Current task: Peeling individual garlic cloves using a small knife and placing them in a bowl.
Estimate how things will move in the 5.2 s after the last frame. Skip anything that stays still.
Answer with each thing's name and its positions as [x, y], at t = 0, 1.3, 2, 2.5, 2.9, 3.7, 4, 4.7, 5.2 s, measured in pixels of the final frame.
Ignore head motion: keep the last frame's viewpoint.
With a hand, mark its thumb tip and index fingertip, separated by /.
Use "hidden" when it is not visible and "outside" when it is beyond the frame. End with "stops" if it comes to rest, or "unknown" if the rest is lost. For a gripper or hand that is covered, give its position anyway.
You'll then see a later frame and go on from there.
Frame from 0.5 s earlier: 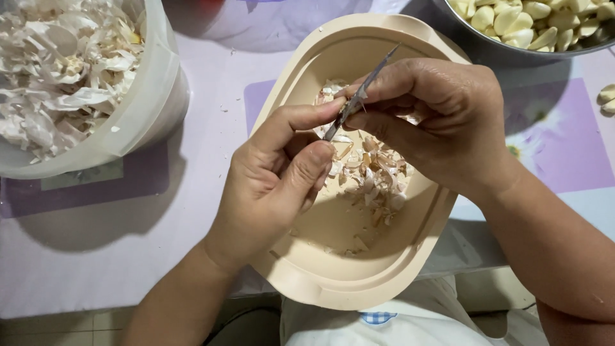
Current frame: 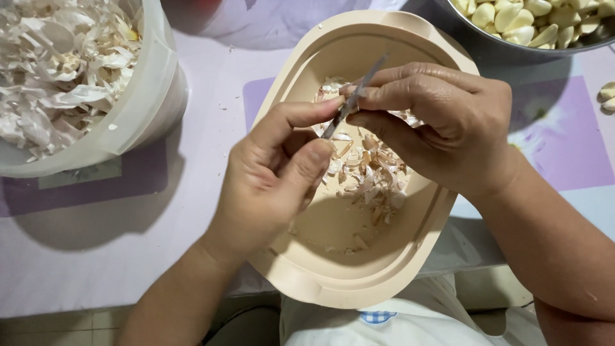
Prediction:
small knife with dark green handle: [332, 128] [279, 144] [338, 144] [302, 118] [329, 142] [325, 142] [321, 132] [328, 134] [317, 132]
garlic clove: [350, 104] [362, 85] [361, 87] [362, 102] [350, 98] [366, 91] [364, 90] [369, 89] [356, 90]
left hand: [331, 149]/[341, 110] [280, 119]/[280, 64] [342, 161]/[348, 95] [303, 139]/[315, 76] [332, 167]/[328, 81] [325, 164]/[341, 100] [319, 158]/[338, 101] [323, 154]/[337, 83] [310, 153]/[327, 84]
right hand: [348, 121]/[363, 102] [371, 100]/[356, 55] [383, 105]/[357, 68] [376, 114]/[362, 90] [373, 104]/[346, 80] [379, 109]/[359, 72] [377, 104]/[367, 70] [378, 102]/[378, 74] [373, 106]/[367, 74]

